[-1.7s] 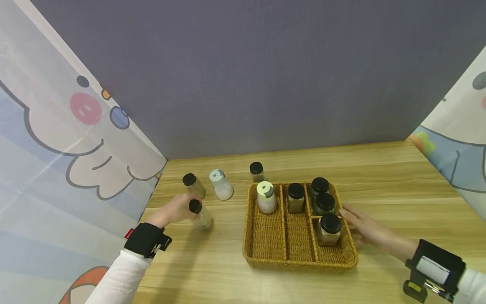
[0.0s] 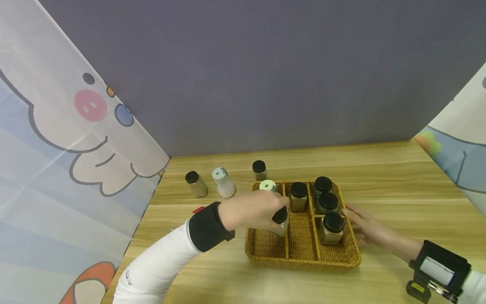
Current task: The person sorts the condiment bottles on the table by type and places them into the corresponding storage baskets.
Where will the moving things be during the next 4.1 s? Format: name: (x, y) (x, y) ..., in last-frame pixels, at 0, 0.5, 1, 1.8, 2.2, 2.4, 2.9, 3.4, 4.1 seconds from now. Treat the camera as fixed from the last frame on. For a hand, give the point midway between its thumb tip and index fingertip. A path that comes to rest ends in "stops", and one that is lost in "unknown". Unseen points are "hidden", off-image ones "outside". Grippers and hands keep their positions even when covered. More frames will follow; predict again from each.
black-lidded glass jar of pale seasoning: (280, 222) (311, 230) (338, 243) (345, 249) (345, 252) (344, 253) (344, 256) (343, 257) (339, 255)
left hand: (285, 227) (316, 235) (343, 246) (349, 252) (349, 257) (349, 259) (345, 264) (344, 266) (344, 261)

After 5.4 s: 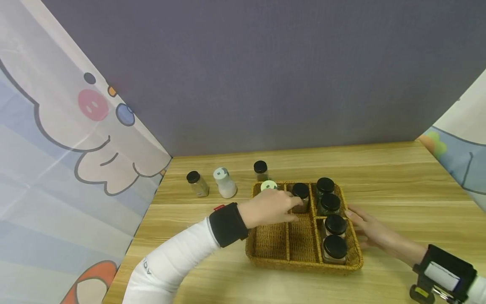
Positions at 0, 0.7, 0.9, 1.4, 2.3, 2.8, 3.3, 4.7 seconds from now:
left hand: (302, 217) (258, 186) (251, 183) (238, 178) (229, 177) stops

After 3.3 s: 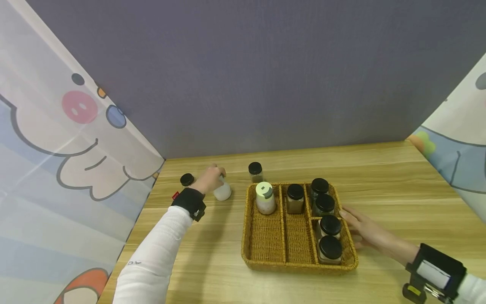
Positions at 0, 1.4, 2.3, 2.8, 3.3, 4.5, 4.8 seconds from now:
white shaker bottle with light blue cap: (222, 188) (222, 187) (237, 191) (247, 199) (256, 208) (265, 220) (266, 223)
left hand: (223, 181) (223, 182) (238, 186) (248, 197) (258, 205) (269, 223) (270, 225)

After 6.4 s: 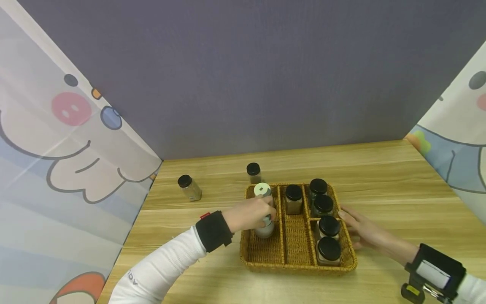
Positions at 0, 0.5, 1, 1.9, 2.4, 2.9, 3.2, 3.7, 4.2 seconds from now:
left hand: (271, 228) (271, 228) (272, 224) (255, 197) (231, 183) (212, 179) (201, 178) (193, 180) (189, 183)

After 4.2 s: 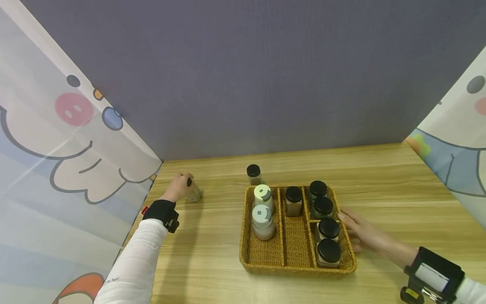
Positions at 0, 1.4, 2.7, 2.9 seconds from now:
small black-lidded jar of brown spice: (193, 192) (193, 193) (220, 180) (223, 179)
left hand: (189, 184) (190, 188) (224, 173) (227, 171)

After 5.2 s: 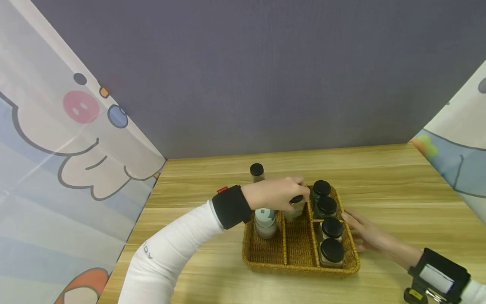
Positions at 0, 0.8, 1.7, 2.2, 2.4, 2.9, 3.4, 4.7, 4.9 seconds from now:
small black-lidded jar of brown spice: (295, 209) (300, 219) (300, 225) (300, 227) (300, 228) (299, 227) (298, 226) (296, 220) (296, 220)
left hand: (303, 211) (307, 226) (306, 233) (305, 235) (305, 234) (306, 232) (302, 230) (304, 211) (299, 202)

